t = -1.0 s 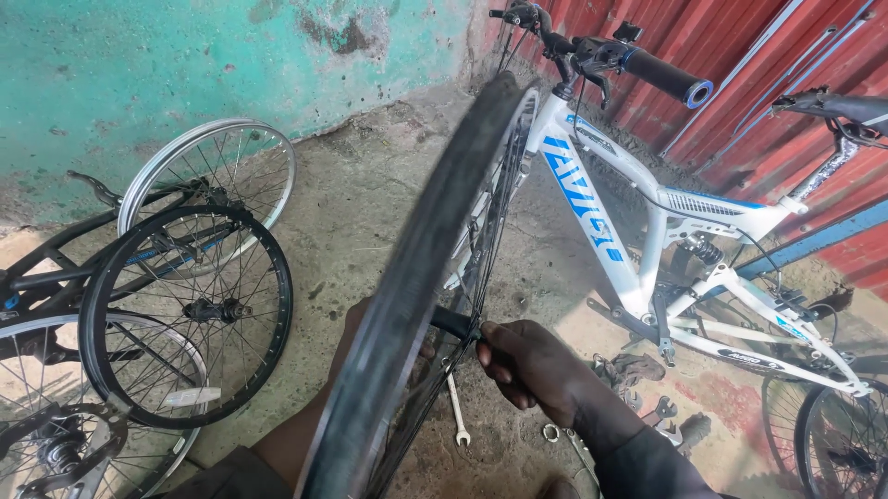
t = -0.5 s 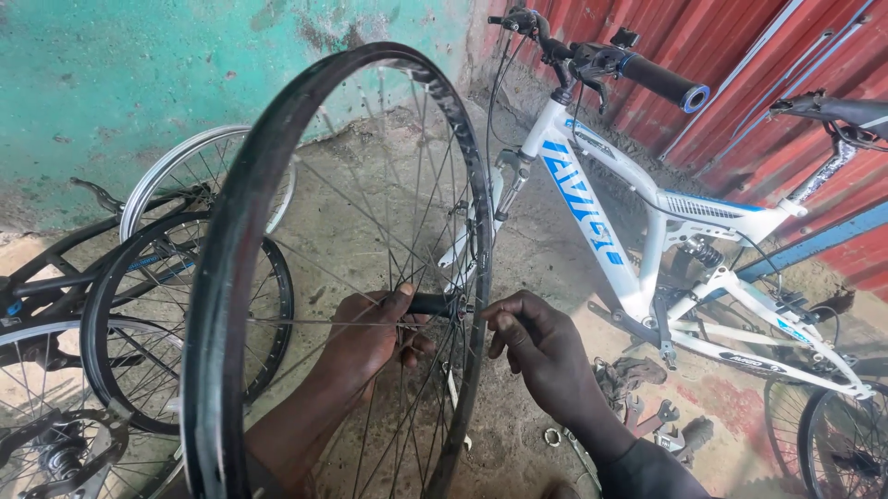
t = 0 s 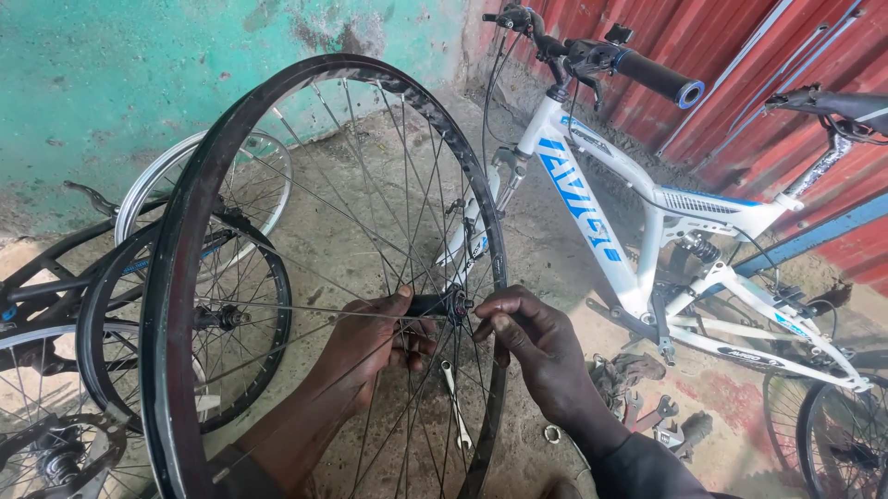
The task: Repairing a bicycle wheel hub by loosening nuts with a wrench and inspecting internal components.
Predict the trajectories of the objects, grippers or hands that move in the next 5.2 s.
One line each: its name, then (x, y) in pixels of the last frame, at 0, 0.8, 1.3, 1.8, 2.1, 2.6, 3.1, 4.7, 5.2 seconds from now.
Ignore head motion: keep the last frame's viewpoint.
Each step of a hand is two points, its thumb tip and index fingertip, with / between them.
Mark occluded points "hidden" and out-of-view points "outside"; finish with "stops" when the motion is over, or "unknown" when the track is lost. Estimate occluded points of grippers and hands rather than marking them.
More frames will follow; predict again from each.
black spoked bicycle wheel: (382, 298) (388, 297) (380, 300) (401, 308) (384, 309) (379, 302) (387, 321) hidden hidden
left hand: (406, 289)/(425, 309) (405, 291)/(423, 311) (402, 303)/(414, 325) (408, 327)/(425, 354) (394, 325)/(410, 351) (397, 298)/(409, 324) (399, 312)/(399, 338) unknown
right hand: (492, 322)/(478, 319) (499, 314)/(490, 305) (553, 338)/(554, 348) (584, 400)/(592, 381) (591, 405)/(593, 406) (513, 315)/(515, 309) (462, 353)/(465, 336) (566, 394)/(567, 403) (614, 376)/(627, 388)

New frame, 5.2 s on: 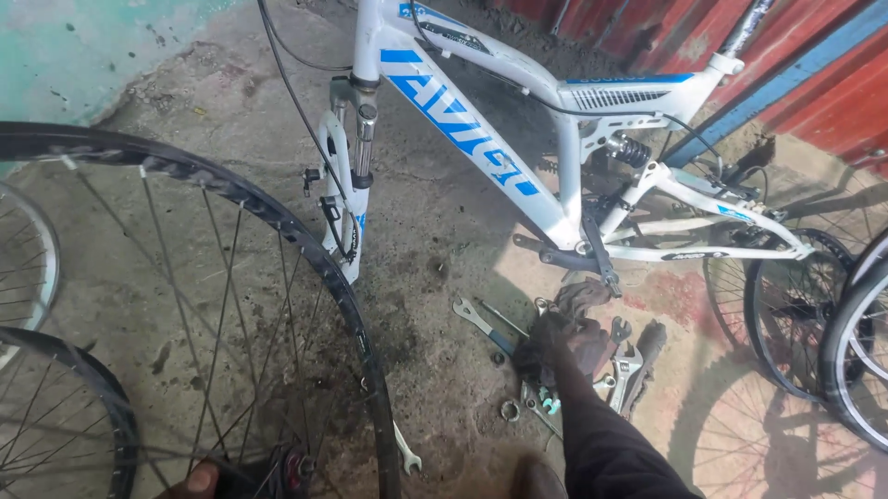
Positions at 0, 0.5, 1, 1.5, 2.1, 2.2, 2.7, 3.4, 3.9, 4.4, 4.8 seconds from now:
black spoked bicycle wheel: hidden (156, 443) outside outside outside outside outside outside outside outside outside
dirty brown rag: (562, 326) (546, 357) (442, 465) outside outside outside outside outside outside hidden outside
right hand: (559, 326)/(576, 333) (590, 299)/(591, 310) (415, 352)/(414, 348) outside outside outside outside outside outside outside outside

